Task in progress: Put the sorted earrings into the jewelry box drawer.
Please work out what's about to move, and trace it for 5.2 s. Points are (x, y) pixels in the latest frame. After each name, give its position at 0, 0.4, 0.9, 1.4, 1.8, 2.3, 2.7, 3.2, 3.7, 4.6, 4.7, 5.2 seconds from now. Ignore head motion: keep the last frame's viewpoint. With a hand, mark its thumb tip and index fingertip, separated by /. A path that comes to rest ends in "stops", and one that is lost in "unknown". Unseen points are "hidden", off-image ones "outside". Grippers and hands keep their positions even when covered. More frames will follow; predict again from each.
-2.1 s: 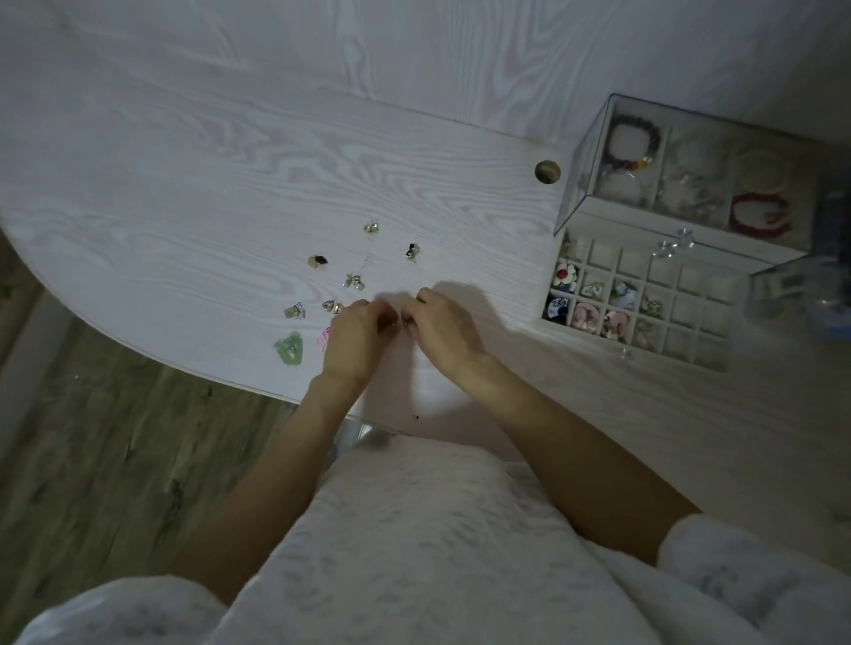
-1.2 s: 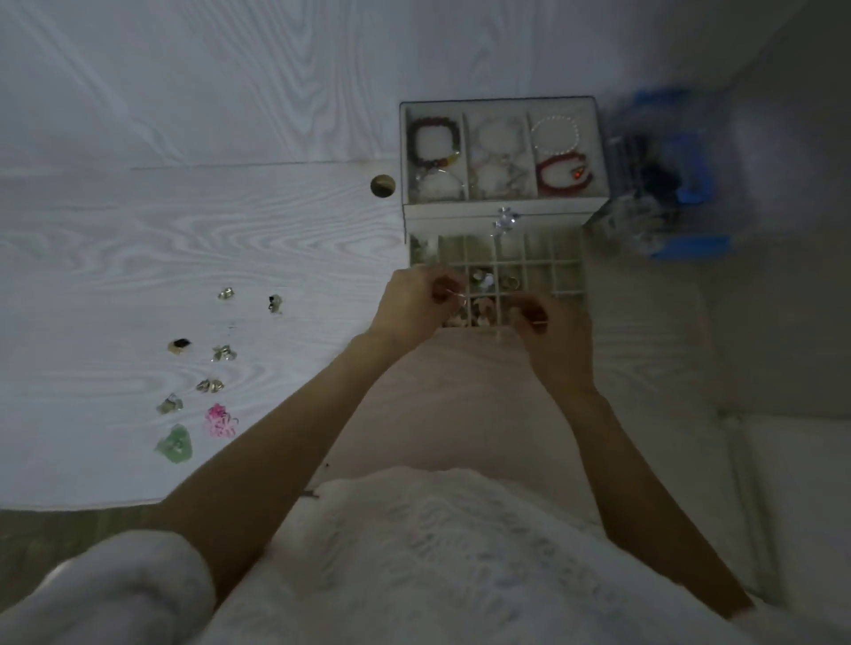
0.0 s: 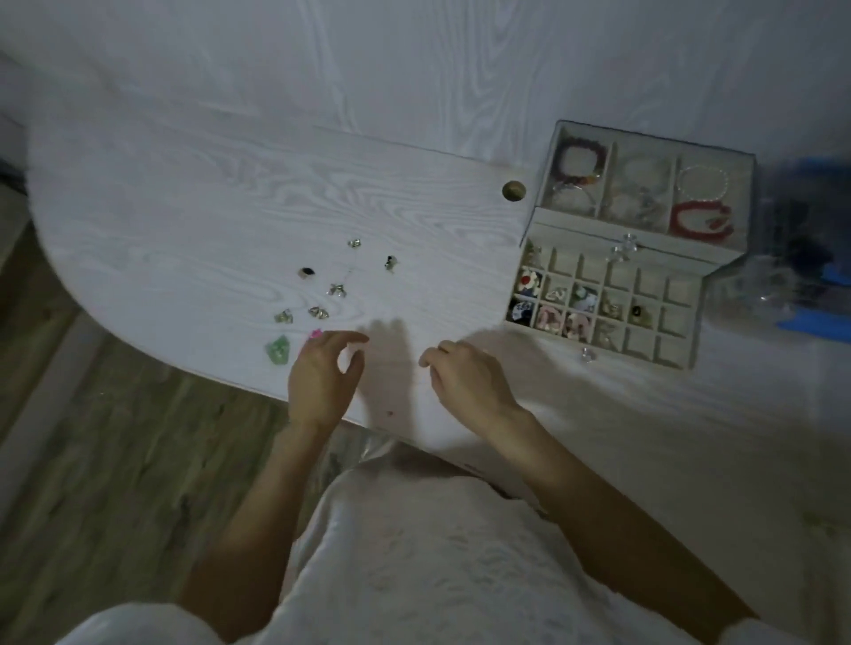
pink flower earring: (315, 332) (315, 332) (315, 332) (308, 342) (403, 351) (629, 334) (624, 341) stops
pink flower earring: (312, 351) (312, 351) (333, 347) (369, 346) (458, 375) (654, 346) (638, 344) (630, 344) stops
green earrings: (278, 350) (278, 350) (278, 350) (278, 350) (278, 350) (278, 350) (278, 350) (278, 350) (278, 350) (275, 351) (282, 351) (409, 363)
left hand: (359, 351)/(364, 340) (285, 359)/(263, 332) (294, 357)/(288, 332) (310, 335)/(312, 331) (401, 352)/(398, 348) (631, 332)/(627, 324) (617, 340)/(624, 333) (589, 362)/(609, 341) (538, 344)/(552, 327) (273, 359)/(272, 347) (275, 357)/(278, 348) (397, 354)/(401, 352)
right hand: (440, 363)/(423, 357) (318, 356)/(304, 326) (323, 352)/(326, 323) (363, 350)/(364, 346) (457, 375)/(458, 373) (653, 343)/(651, 345) (649, 350)/(642, 332) (644, 341)/(644, 335) (572, 357)/(569, 329) (286, 344)/(279, 329) (289, 344)/(287, 334) (417, 363)/(418, 366)

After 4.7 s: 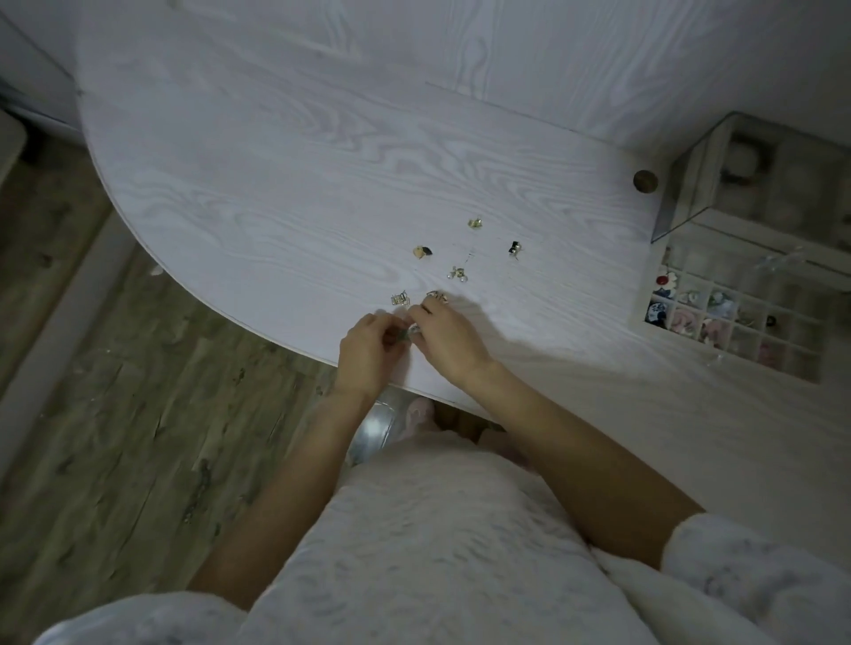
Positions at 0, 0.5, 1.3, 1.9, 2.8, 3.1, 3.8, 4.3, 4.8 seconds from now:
green earrings: (406, 332) (544, 357) (707, 263) stops
silver cluster earrings: (457, 274) (457, 274) (457, 274) (457, 274) (468, 272) (471, 272) (487, 271) (513, 273) (728, 276)
black and silver earrings: (515, 247) (515, 247) (515, 247) (515, 247) (514, 248) (517, 256) (521, 265) (596, 299) (788, 342)
left hand: (402, 339)/(403, 329) (536, 348)/(537, 345) (700, 270)/(713, 241) (674, 265)/(665, 258) (469, 272)/(465, 269) (470, 274)/(469, 270) (489, 273)/(489, 270) (519, 277)/(521, 271) (725, 283)/(731, 280)
right hand: (416, 327)/(410, 315) (556, 359)/(556, 361) (719, 277)/(720, 258) (712, 280)/(697, 264) (515, 252)/(508, 245) (523, 258)/(514, 256) (525, 265)/(518, 261) (599, 301)/(593, 297) (786, 344)/(788, 336)

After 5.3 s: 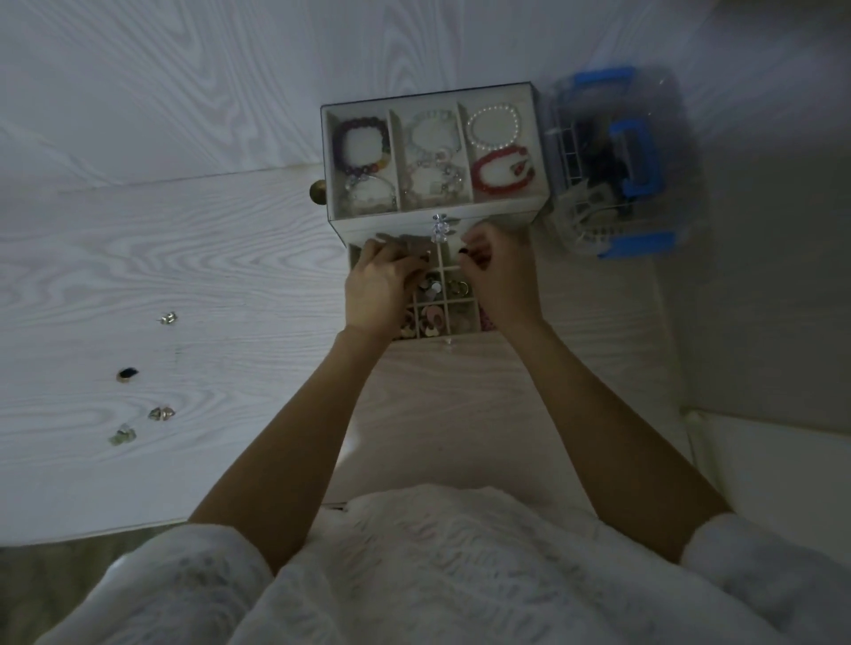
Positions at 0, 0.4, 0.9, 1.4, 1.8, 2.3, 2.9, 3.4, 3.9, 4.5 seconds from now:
black and silver earrings: (464, 251) (457, 256) (446, 260) stops
black and gold earrings: (126, 374) (126, 374) (126, 374) (126, 374) (129, 369) (130, 370) (165, 357) (441, 307) (511, 280) (515, 279)
small gold earrings: (169, 318) (169, 318) (169, 318) (169, 318) (163, 332) (168, 340) (211, 369) (511, 306) hidden hidden
left hand: (419, 273)/(419, 268) (419, 273)/(419, 267) (196, 404)/(199, 391) (131, 385)/(126, 360) (130, 373)/(137, 369) (140, 371)/(135, 371) (154, 357)/(156, 347) (430, 299)/(441, 289) (512, 279)/(513, 270) (498, 276)/(497, 273)
right hand: (461, 255)/(463, 243) (465, 258)/(459, 243) (262, 365)/(249, 358) (180, 330)/(164, 310) (174, 330)/(168, 328) (179, 336)/(171, 338) (217, 366)/(217, 363) (512, 304)/(509, 300) (525, 313)/(523, 322) (530, 314)/(523, 307)

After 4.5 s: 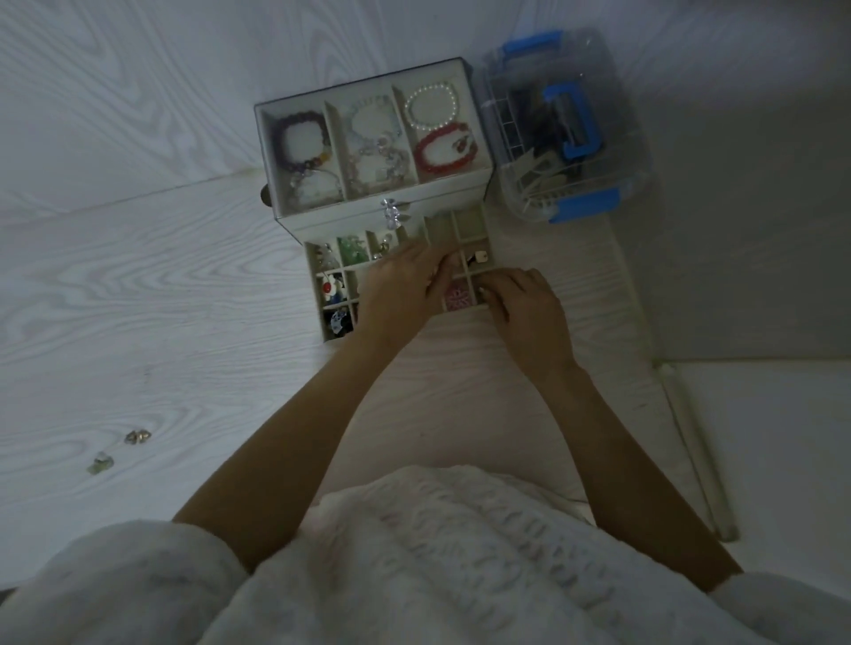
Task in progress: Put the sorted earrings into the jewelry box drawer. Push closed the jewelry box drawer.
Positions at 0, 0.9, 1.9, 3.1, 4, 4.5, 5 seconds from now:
rose gold earrings: (137, 436) (137, 436) (178, 424) (456, 281) (452, 245) (450, 225) (450, 225)
pale green silver earrings: (100, 463) (100, 463) (111, 447) (415, 264) (432, 228) stops
left hand: (451, 253)/(452, 251) (106, 471)/(92, 446) (123, 446)/(128, 440) (412, 266)/(417, 262) (434, 316)/(422, 289) (373, 304)/(360, 284) (337, 317)/(309, 283)
right hand: (492, 288)/(485, 282) (132, 440)/(109, 427) (191, 416)/(183, 415) (464, 284)/(466, 279) (470, 236)/(461, 226) (482, 304)/(478, 281) (471, 283)/(492, 247)

